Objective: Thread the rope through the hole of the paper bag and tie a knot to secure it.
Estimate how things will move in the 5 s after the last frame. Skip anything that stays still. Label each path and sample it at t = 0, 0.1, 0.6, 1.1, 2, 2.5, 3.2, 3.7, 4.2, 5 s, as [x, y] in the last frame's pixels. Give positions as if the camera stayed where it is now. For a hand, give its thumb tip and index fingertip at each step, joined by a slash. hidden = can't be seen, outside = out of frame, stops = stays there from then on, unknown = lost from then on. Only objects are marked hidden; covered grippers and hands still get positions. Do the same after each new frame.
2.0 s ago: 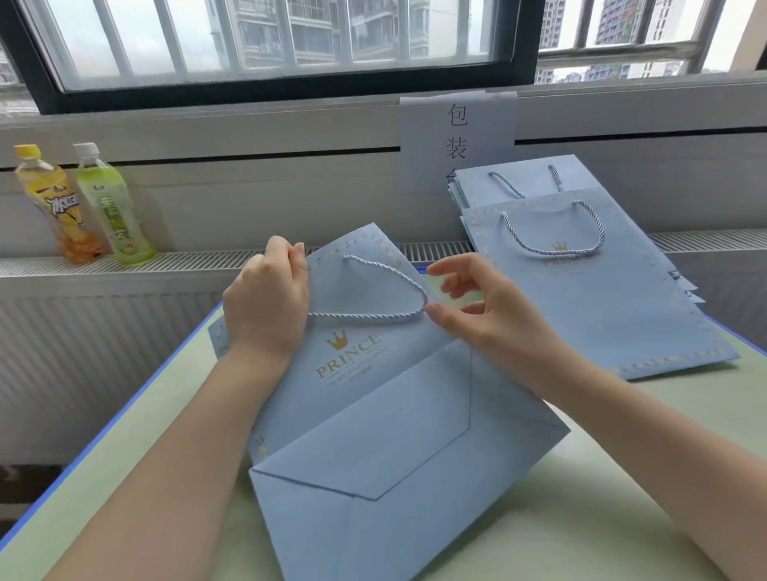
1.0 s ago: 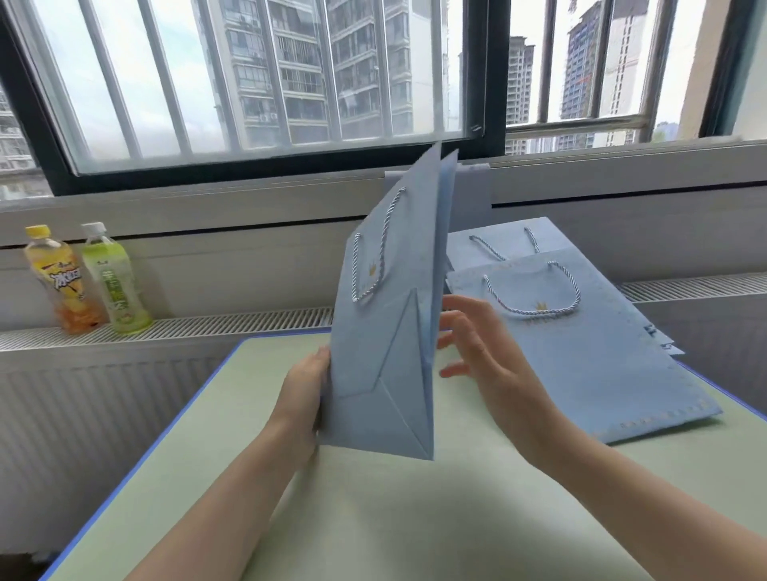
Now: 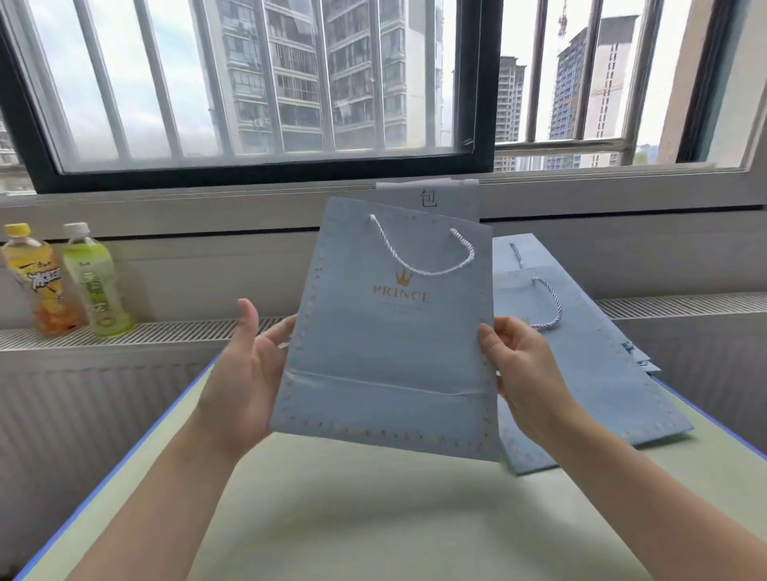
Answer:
light blue paper bag: [395, 333] [396, 348] [389, 408] [354, 404] [383, 502] [389, 502] [393, 500] [328, 504] [370, 517] hidden
light blue paper bag: [575, 365] [575, 365] [542, 370] [544, 344] [373, 401] [377, 405] [378, 404] [303, 430] hidden hidden
light blue paper bag: [521, 254] [521, 254] [521, 254] [521, 254] [521, 254] [521, 303] [519, 313] [407, 395] [356, 418] [283, 467]
light blue paper bag: hidden hidden hidden hidden hidden hidden hidden [518, 314] [518, 312] [389, 409]
left hand: [260, 302]/[330, 318] [311, 322]/[350, 331] [336, 384]/[343, 369] [303, 383]/[313, 375] [325, 384]/[330, 383] [328, 384]/[330, 391] [328, 385]/[330, 391] [315, 350]/[330, 373] [285, 385]/[287, 371] [331, 383]/[322, 392]
right hand: [478, 325]/[464, 328] [479, 328]/[464, 333] [549, 353]/[603, 341] [587, 315]/[615, 333] [487, 358]/[499, 313] [492, 365]/[507, 364] [487, 363]/[491, 360] [337, 442]/[354, 433] [473, 380]/[483, 331] [305, 511]/[324, 478]

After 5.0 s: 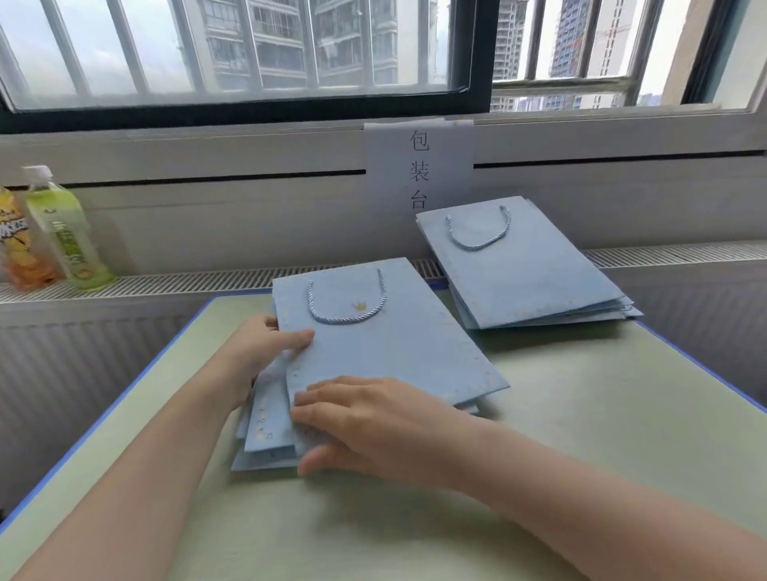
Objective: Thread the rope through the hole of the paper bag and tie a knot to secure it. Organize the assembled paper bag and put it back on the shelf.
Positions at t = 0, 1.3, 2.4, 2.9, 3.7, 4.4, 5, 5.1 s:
light blue paper bag: [513, 261] [358, 361] [288, 387] hidden hidden hidden hidden hidden
light blue paper bag: hidden [517, 258] [409, 330] [364, 340] [356, 339] [271, 387] hidden hidden
light blue paper bag: hidden hidden [525, 265] [525, 265] [529, 269] [384, 321] hidden hidden
stack of light blue paper bags: hidden hidden hidden hidden hidden hidden [357, 305] [348, 277]
left hand: [320, 329]/[311, 338] [310, 338]/[312, 330] [326, 329]/[319, 319] [323, 320]/[321, 321] [311, 330]/[307, 334] [284, 278]/[332, 325] [295, 283]/[273, 247] [287, 266]/[255, 232]
right hand: [296, 444]/[314, 416] [398, 308]/[385, 298] [349, 367]/[347, 367] [443, 302]/[436, 296] [527, 345]/[506, 329] [330, 370]/[323, 375] [425, 299]/[428, 296] [429, 291]/[430, 274]

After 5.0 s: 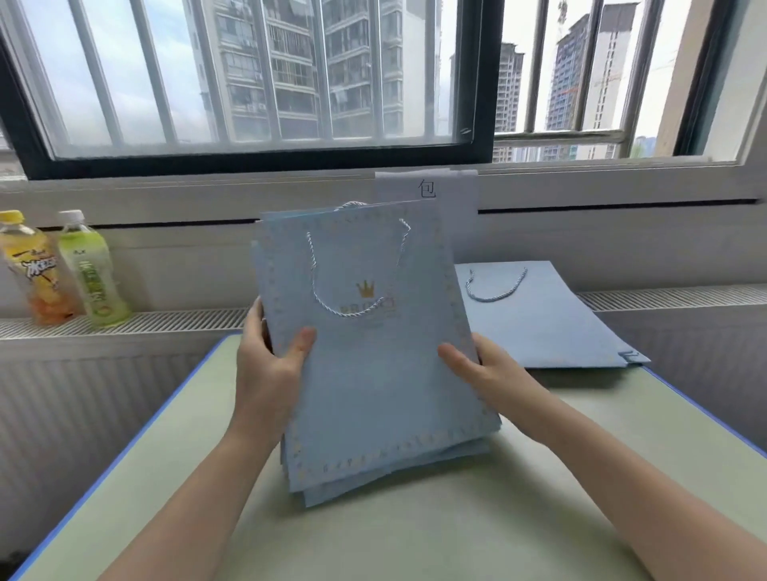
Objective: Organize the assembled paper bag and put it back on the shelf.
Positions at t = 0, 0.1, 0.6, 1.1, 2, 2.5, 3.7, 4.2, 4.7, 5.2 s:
stack of light blue paper bags: [369, 347] [361, 321] [402, 305] [399, 306] [404, 302] [408, 306] [416, 309] [410, 303] [415, 309] [410, 312]
left hand: [310, 326]/[291, 291] [305, 312]/[276, 280] [315, 324]/[309, 286] [356, 360]/[320, 305] [361, 351]/[331, 308] [360, 351]/[335, 320] [361, 365]/[338, 320] [359, 370]/[340, 304] [374, 371]/[337, 279] [383, 359]/[351, 307]
right hand: [435, 342]/[437, 338] [439, 335]/[439, 318] [476, 293]/[463, 267] [460, 304]/[453, 271] [436, 148]/[447, 151] [489, 145]/[473, 143] [490, 313]/[492, 312] [499, 184]/[501, 156] [333, 151]/[345, 188] [329, 166]/[334, 185]

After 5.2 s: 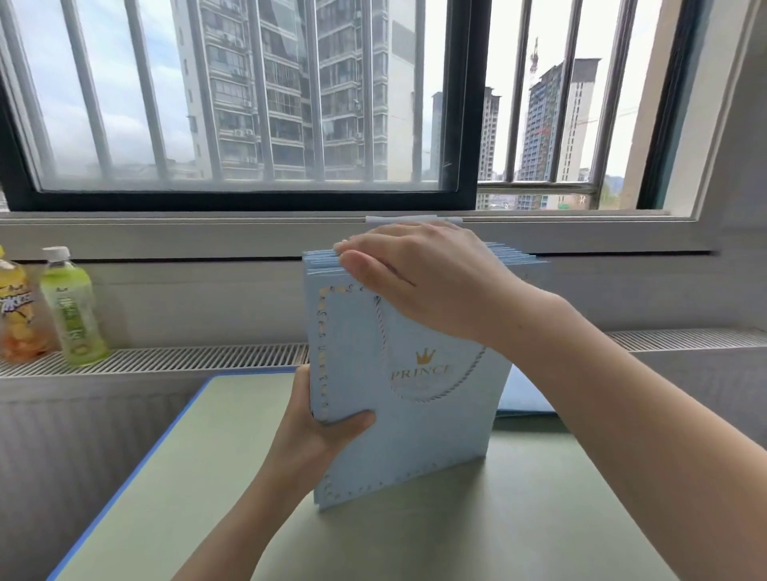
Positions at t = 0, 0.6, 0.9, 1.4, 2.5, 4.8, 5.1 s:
stack of light blue paper bags: [407, 377] [393, 370] [396, 375] [400, 380] [397, 387] hidden [386, 401]
left hand: [380, 421]/[347, 364] [350, 409]/[336, 361] [346, 417]/[335, 363] [265, 274]/[283, 213] [398, 261]/[380, 281] unknown
right hand: [338, 251]/[338, 258] [472, 298]/[472, 267] [453, 350]/[432, 324] [464, 356]/[447, 327] [465, 362]/[439, 331] unknown

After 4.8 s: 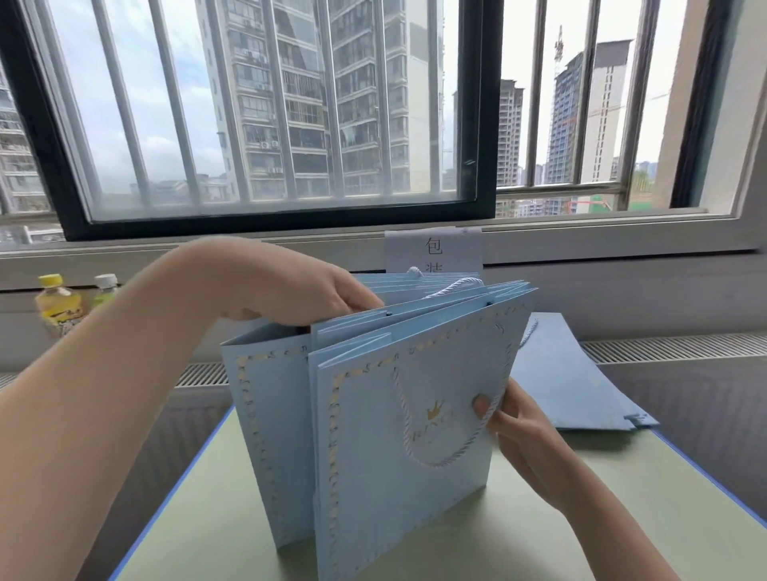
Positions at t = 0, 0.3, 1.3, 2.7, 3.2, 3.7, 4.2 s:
stack of light blue paper bags: hidden [403, 423] [398, 418] [372, 444] [369, 504] [312, 490] [330, 480]

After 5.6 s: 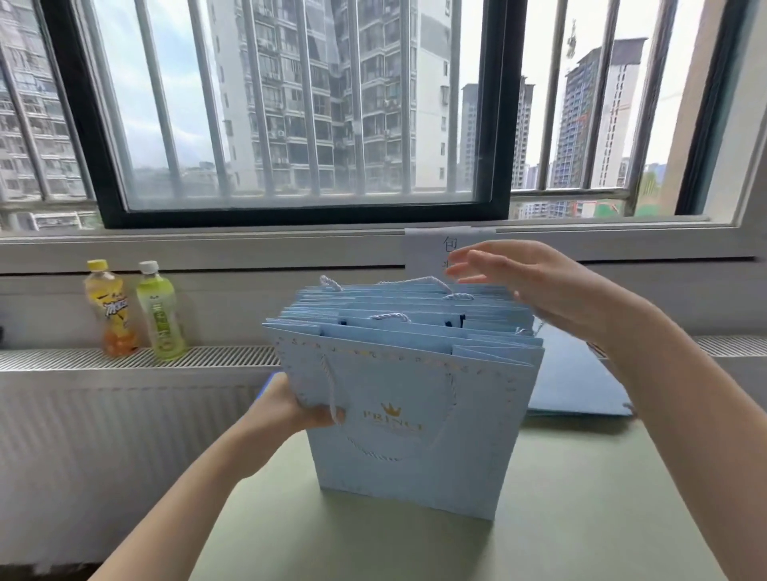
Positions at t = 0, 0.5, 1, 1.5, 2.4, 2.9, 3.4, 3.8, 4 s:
stack of light blue paper bags: [410, 401] [415, 399] [423, 395] [423, 396] [427, 392] [430, 390] [429, 386] stops
left hand: [355, 435]/[355, 377] [365, 418]/[352, 355] [370, 418]/[348, 348] [369, 430]/[371, 374] [374, 404]/[381, 368] [381, 406]/[382, 358] [380, 404]/[379, 360] [384, 397]/[378, 359] [374, 402]/[372, 362]
right hand: [467, 267]/[443, 267] [441, 268]/[443, 272] [450, 265]/[451, 268] [466, 298]/[460, 309] [401, 289]/[409, 303] [403, 310]/[446, 338] [404, 322]/[458, 324] [404, 279]/[425, 306] [409, 281]/[444, 308]

